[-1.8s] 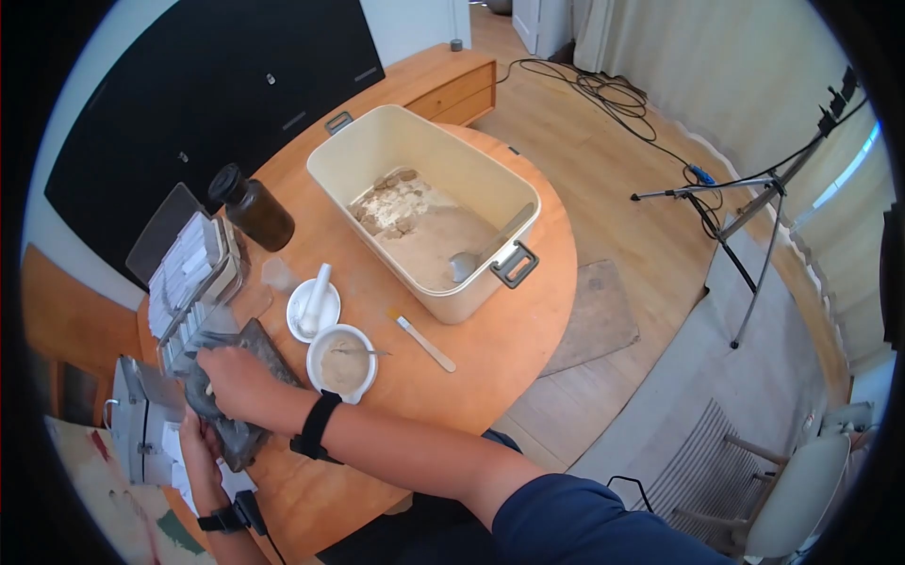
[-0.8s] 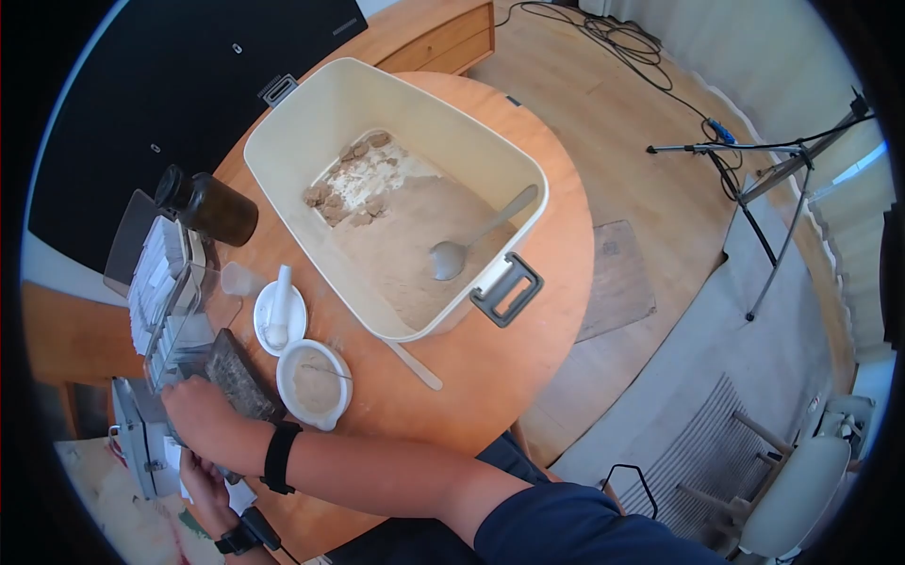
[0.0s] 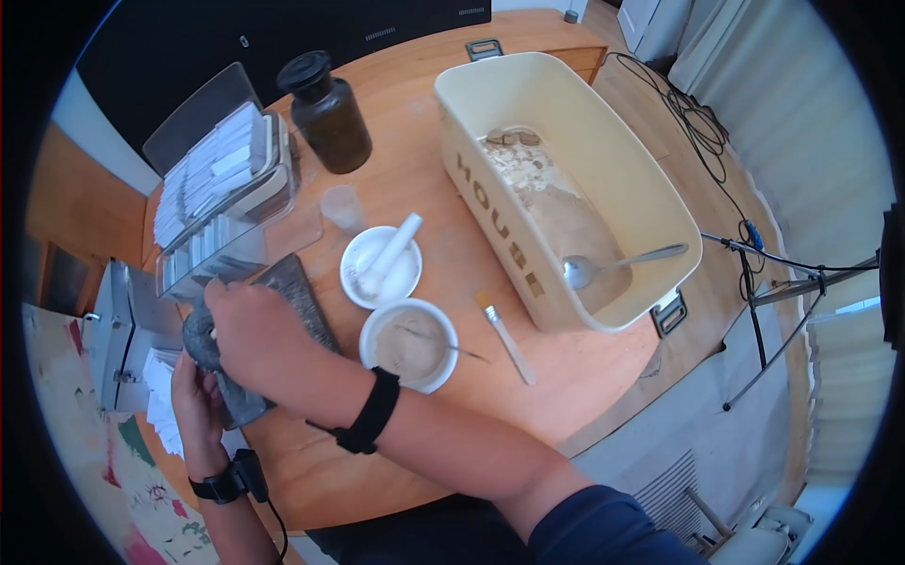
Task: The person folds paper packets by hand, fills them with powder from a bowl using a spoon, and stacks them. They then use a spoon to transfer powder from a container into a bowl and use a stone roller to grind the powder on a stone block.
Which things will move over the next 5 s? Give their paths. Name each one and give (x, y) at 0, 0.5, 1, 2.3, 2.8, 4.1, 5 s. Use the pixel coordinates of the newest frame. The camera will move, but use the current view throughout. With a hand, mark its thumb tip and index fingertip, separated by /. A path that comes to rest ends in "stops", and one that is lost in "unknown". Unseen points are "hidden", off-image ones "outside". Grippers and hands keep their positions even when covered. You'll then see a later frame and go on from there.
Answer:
stone grinding wheel with wooden axle: (201, 336) (220, 332) (216, 333) (218, 333) (225, 354) (217, 330) (219, 334)
left hand: (186, 344)/(201, 350) (195, 342)/(212, 354) (191, 342)/(214, 355) (190, 349)/(217, 360) (194, 360)/(218, 373) (190, 346)/(206, 364) (188, 345)/(206, 362)
right hand: (226, 327)/(226, 310) (241, 319)/(243, 315) (231, 317)/(240, 313) (240, 312)/(246, 310) (232, 337)/(239, 333) (233, 320)/(238, 318) (237, 324)/(243, 320)

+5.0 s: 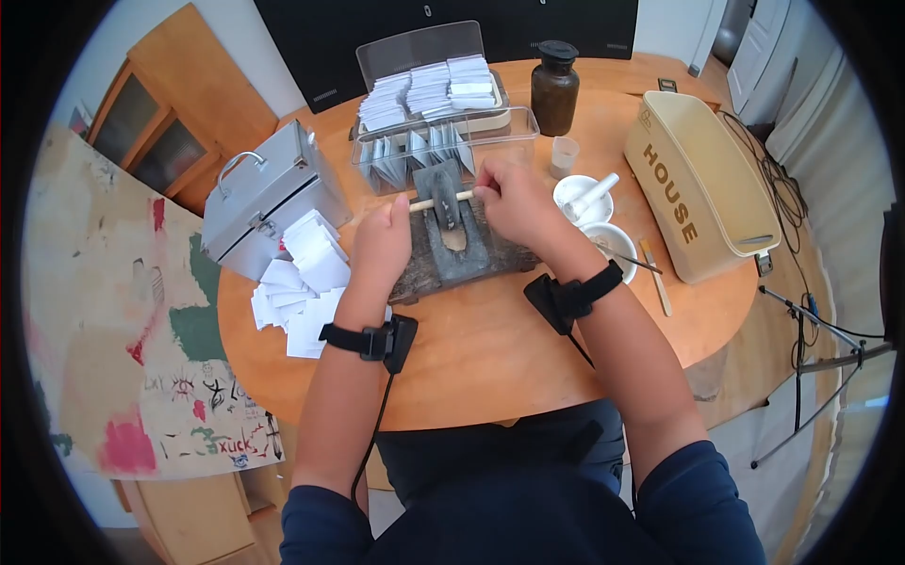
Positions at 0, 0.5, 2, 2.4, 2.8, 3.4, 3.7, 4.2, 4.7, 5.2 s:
stone grinding wheel with wooden axle: (445, 201) (444, 208) (450, 222) (451, 225) (443, 192) (446, 201) (449, 211) (444, 199) (450, 204) (451, 209)
left hand: (402, 201)/(398, 229) (402, 210)/(400, 234) (409, 218)/(407, 247) (412, 220)/(411, 248) (406, 186)/(409, 215) (409, 198)/(409, 230) (411, 205)/(413, 234) (405, 200)/(413, 228) (410, 196)/(416, 225) (413, 201)/(418, 232)

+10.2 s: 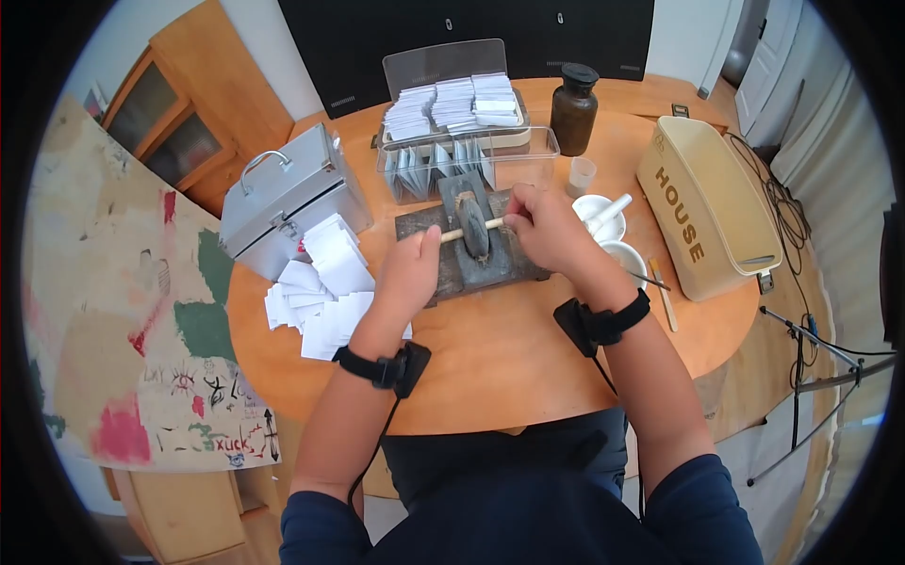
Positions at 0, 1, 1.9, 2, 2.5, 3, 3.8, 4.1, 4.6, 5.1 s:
left hand: (434, 223)/(428, 253) (435, 218)/(430, 240) (432, 221)/(428, 248) (434, 217)/(428, 249) (432, 218)/(429, 246) (432, 222)/(429, 249) (429, 210)/(429, 235) (432, 226)/(430, 250) (432, 212)/(428, 234) (432, 218)/(429, 241)

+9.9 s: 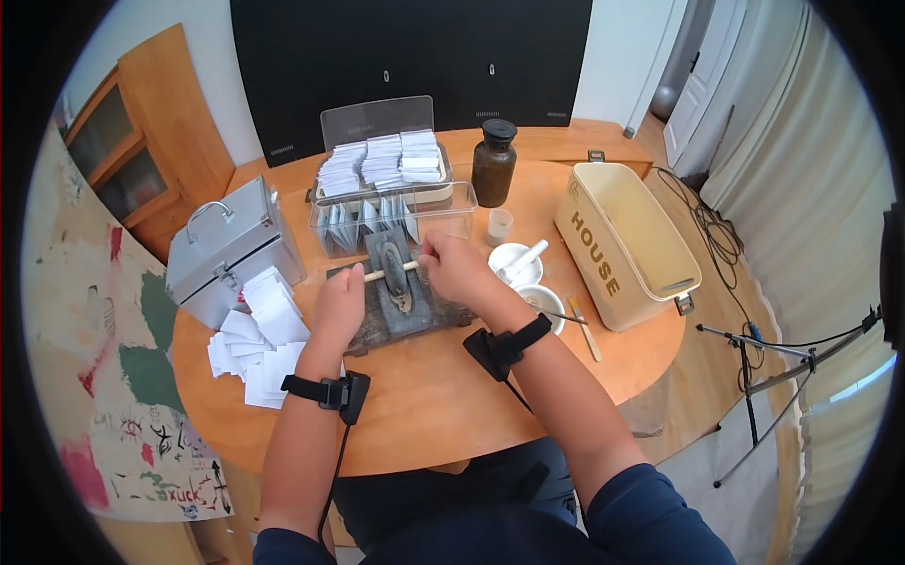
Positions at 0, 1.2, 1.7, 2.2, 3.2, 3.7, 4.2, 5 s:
stone grinding wheel with wooden axle: (394, 270) (397, 267) (397, 276) (399, 283) (396, 274) (401, 286) (397, 277) (387, 250)
left hand: (358, 268)/(356, 293) (361, 263)/(360, 288) (360, 273)/(361, 297) (363, 279)/(361, 305) (359, 273)/(360, 297) (363, 281)/(362, 305) (360, 271)/(358, 299) (347, 245)/(351, 273)
right hand: (424, 261)/(428, 260) (427, 259)/(433, 261) (426, 261)/(432, 261) (428, 266)/(433, 266) (425, 259)/(431, 261) (427, 267)/(432, 267) (426, 264)/(431, 266) (409, 238)/(416, 239)

